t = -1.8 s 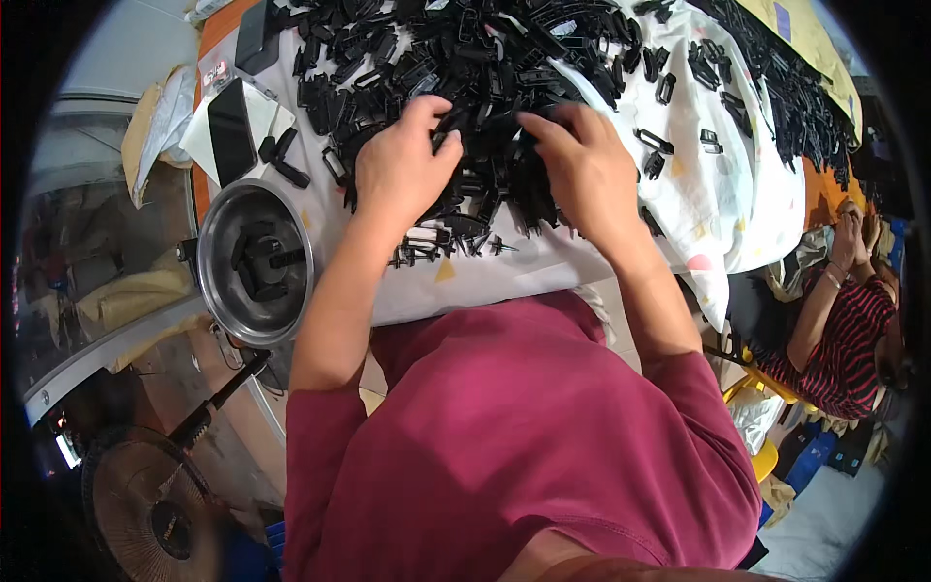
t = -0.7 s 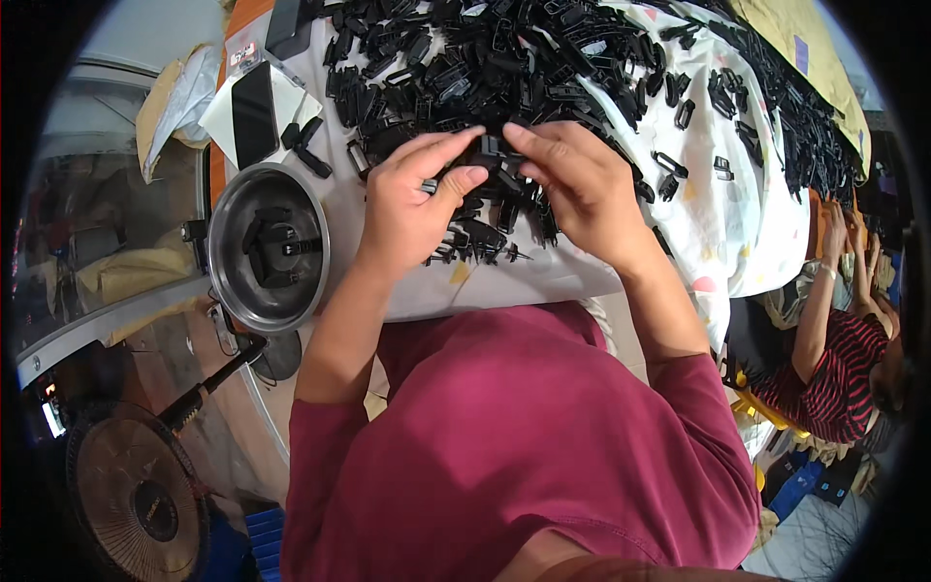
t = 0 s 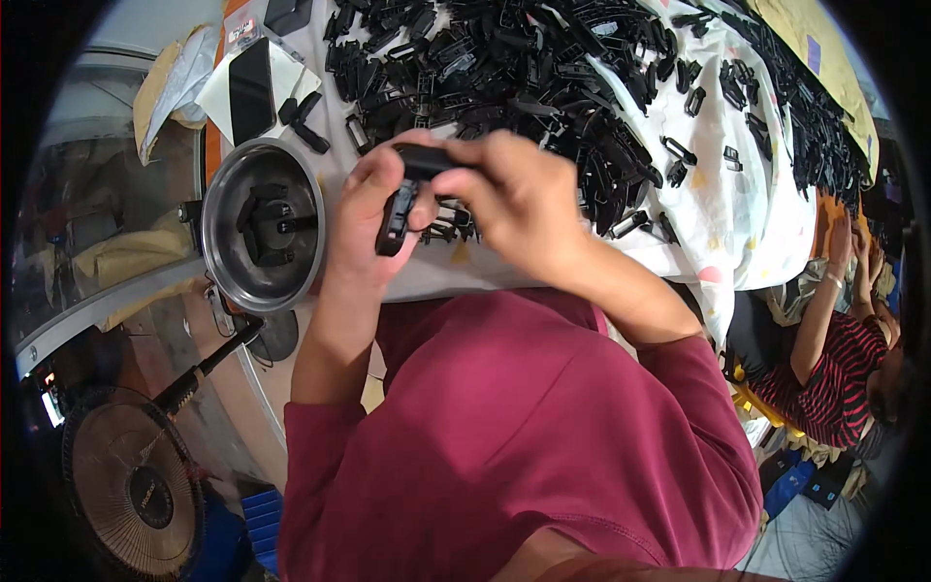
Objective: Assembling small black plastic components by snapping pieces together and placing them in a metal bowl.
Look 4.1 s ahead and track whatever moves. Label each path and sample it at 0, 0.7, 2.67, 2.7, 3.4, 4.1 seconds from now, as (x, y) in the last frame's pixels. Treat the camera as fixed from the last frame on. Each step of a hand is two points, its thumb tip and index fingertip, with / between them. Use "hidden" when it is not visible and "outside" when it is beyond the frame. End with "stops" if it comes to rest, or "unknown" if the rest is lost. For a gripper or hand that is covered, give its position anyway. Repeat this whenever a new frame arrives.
black plastic clip: hidden hidden hidden hidden (376, 124) (424, 151)
left hand: (370, 151)/(421, 132) (475, 177)/(462, 158) (459, 117)/(466, 104) (465, 126)/(467, 115) (434, 127)/(395, 111) (492, 157)/(474, 114)
right hand: (443, 180)/(457, 154) (510, 163)/(523, 154) (505, 142)/(510, 125) (513, 145)/(517, 128) (489, 147)/(488, 134) (541, 117)/(534, 131)

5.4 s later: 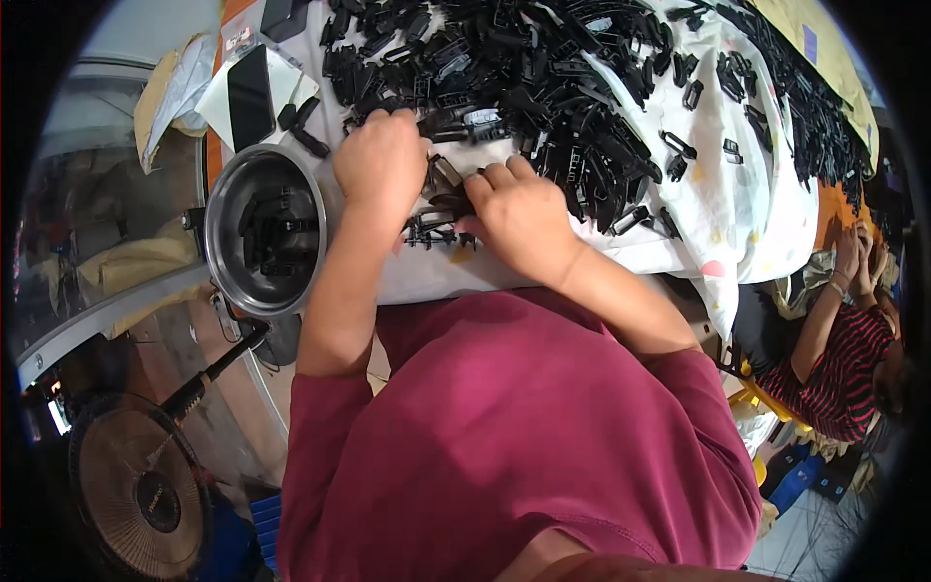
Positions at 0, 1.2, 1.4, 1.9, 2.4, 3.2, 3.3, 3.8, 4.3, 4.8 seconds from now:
black plastic clip: hidden (430, 169) (430, 164) (417, 217) (290, 229) hidden hidden hidden hidden hidden
black plastic clip: hidden (487, 141) (489, 145) (437, 159) (293, 193) hidden hidden hidden hidden hidden
black plastic clip: hidden hidden hidden hidden hidden (563, 132) (572, 138) (555, 128) (545, 130) (515, 143)
left hand: (425, 141)/(405, 130) (487, 158)/(479, 124) (494, 164)/(485, 127) (396, 152)/(431, 138) (254, 194)/(271, 175) (449, 137)/(451, 108) (448, 124)/(449, 95) (457, 110)/(446, 104) (533, 161)/(538, 112) (518, 165)/(503, 125)
right hand: (475, 217)/(484, 189) (513, 132)/(527, 142) (512, 140)/(528, 145) (449, 175)/(448, 143) (458, 185)/(473, 167) (575, 116)/(545, 94) (581, 121)/(554, 99) (558, 136)/(555, 103) (547, 123)/(548, 88) (552, 162)/(543, 122)

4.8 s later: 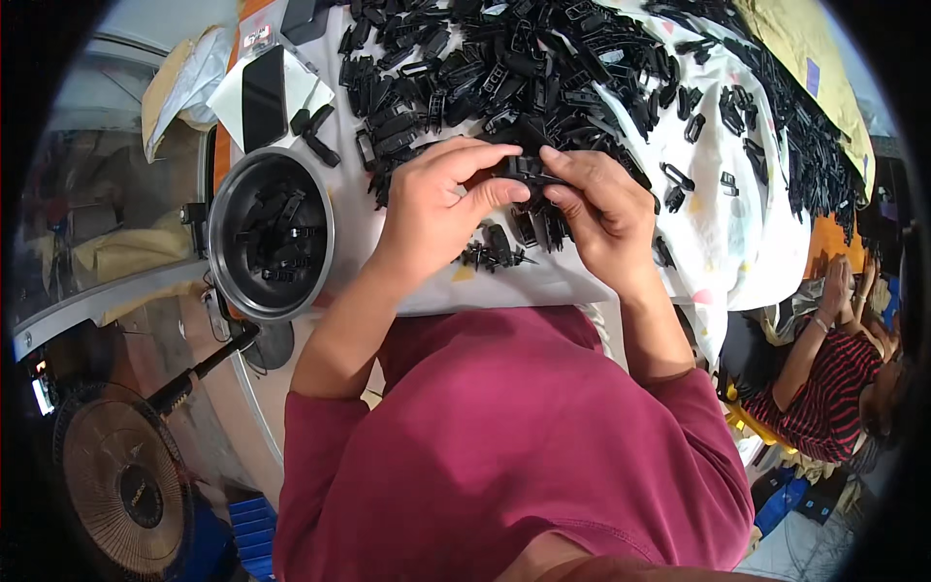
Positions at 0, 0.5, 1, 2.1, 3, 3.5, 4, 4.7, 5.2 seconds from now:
black plastic clip: (524, 170) (519, 226) (464, 197) (444, 151) hidden hidden hidden hidden hidden
black plastic clip: hidden hidden hidden (505, 143) (414, 136) (393, 154) (372, 174) (452, 185) (454, 187)
black plastic clip: hidden hidden hidden hidden hidden hidden (417, 156) (505, 169) (518, 177)
left hand: (526, 192)/(513, 151) (504, 232)/(511, 199) (431, 190)/(449, 166) (504, 165)/(488, 135) (459, 126)/(458, 120) (449, 158)/(446, 143) (416, 177)/(410, 146) (505, 192)/(498, 157) (503, 189)/(506, 148)
right hand: (557, 191)/(552, 152) (517, 230)/(513, 214) (488, 208)/(478, 204) (540, 167)/(529, 134) (556, 171)/(559, 152) (531, 229)/(542, 219) (485, 230)/(489, 214) (565, 152)/(558, 129) (557, 176)/(545, 164)

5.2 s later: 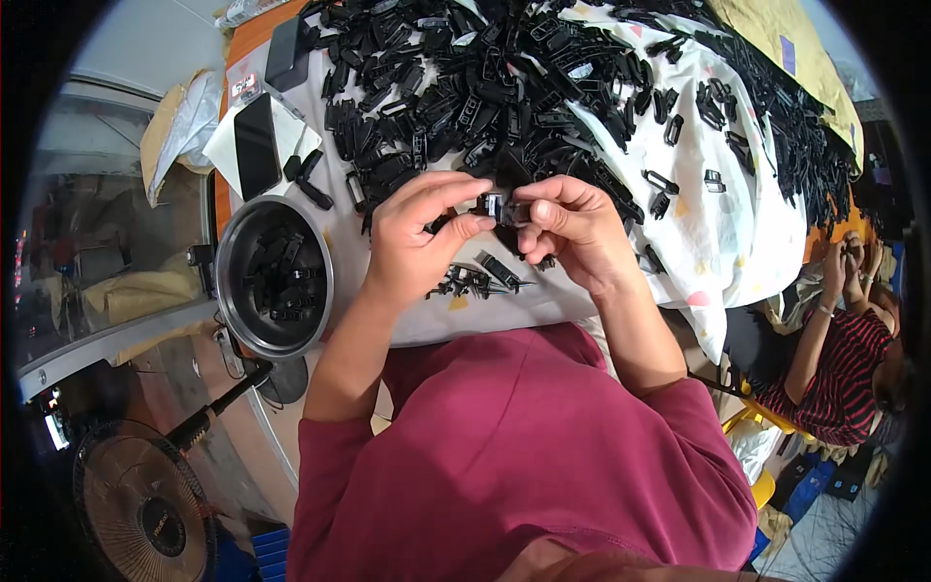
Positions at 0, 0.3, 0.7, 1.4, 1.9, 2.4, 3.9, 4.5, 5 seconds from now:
black plastic clip: (498, 207) (501, 217) (501, 217) (267, 267) hidden hidden hidden hidden hidden
left hand: (485, 219)/(482, 180) (494, 242)/(493, 204) (497, 233)/(493, 201) (293, 247)/(272, 238) (463, 182)/(451, 167) (500, 226)/(496, 178) (355, 184)/(363, 167) (396, 192)/(383, 189) (452, 210)/(454, 181)
right hand: (535, 201)/(522, 190) (542, 196)/(526, 201) (526, 209)/(525, 210) (480, 284)/(480, 256) (555, 244)/(544, 213) (552, 190)/(555, 148) (430, 230)/(428, 211) (451, 262)/(447, 247) (482, 194)/(487, 177)

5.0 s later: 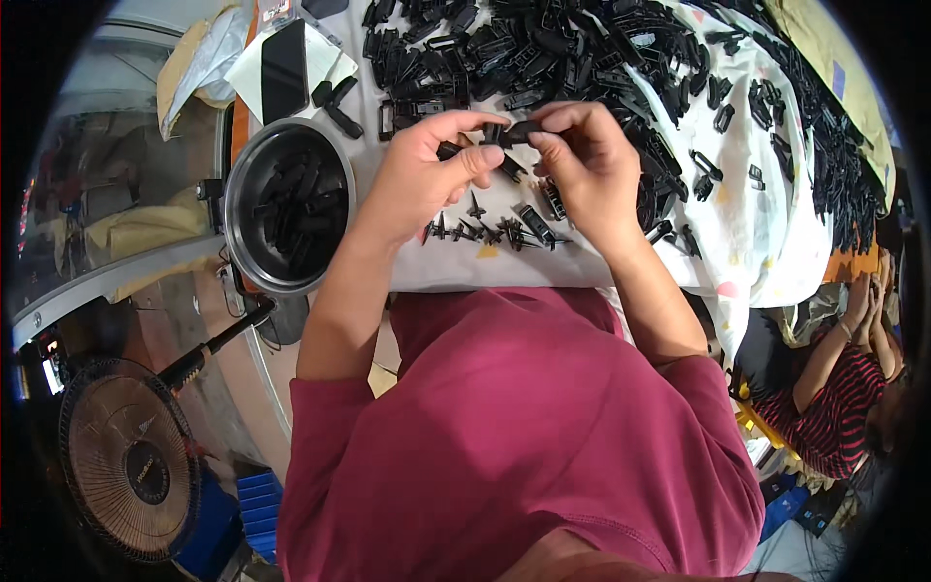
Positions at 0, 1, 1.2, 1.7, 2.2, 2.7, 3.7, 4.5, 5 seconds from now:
black plastic clip: (505, 134) (466, 156) (465, 151) (470, 166) (482, 167) (512, 182) (501, 190) hidden hidden
black plastic clip: hidden (531, 145) (532, 141) (529, 158) (552, 164) (578, 180) (561, 173) (459, 248) hidden
flat black plastic clip lever: hidden (595, 160) (595, 180) (576, 183) (582, 186) hidden hidden hidden hidden
left hand: (500, 149)/(503, 121) (536, 176)/(531, 126) (536, 176)/(529, 128) (531, 187)/(526, 139) (552, 193)/(544, 146) (583, 226)/(589, 172) (559, 195)/(545, 149) (422, 222)/(445, 219) (418, 118)/(418, 101)
right hand: (533, 138)/(541, 121) (610, 166)/(580, 146) (610, 171)/(583, 151) (593, 188)/(561, 167) (574, 200)/(576, 179) (586, 183)/(586, 164) (590, 192)/(584, 159) (518, 235)/(519, 216) (540, 140)/(536, 116)

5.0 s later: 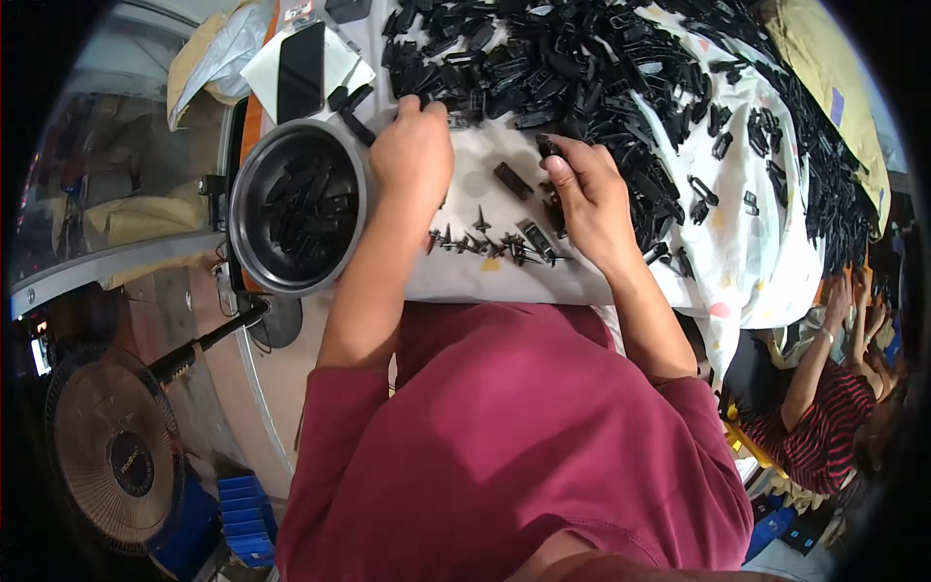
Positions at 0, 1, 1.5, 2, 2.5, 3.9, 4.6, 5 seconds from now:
black plastic clip: (550, 150) (493, 179) (489, 192) (496, 252) hidden hidden hidden hidden
black plastic clip: hidden (553, 169) (547, 185) (540, 214) hidden hidden hidden hidden
black plastic clip: hidden hidden hidden hidden hidden (561, 155) (560, 180) (382, 170)
left hand: (439, 129)/(440, 112) (549, 194)/(533, 169) (545, 202)/(534, 185) (520, 219)/(525, 204) (388, 166)/(390, 151) (553, 176)/(534, 106) (534, 174)/(523, 131) (367, 171)/(359, 148)
right hand: (554, 160)/(552, 138) (591, 156)/(575, 156) (566, 183)/(563, 189) (539, 236)/(538, 208) (468, 171)/(481, 147) (579, 182)/(586, 142) (562, 197)/(566, 167) (461, 200)/(453, 173)

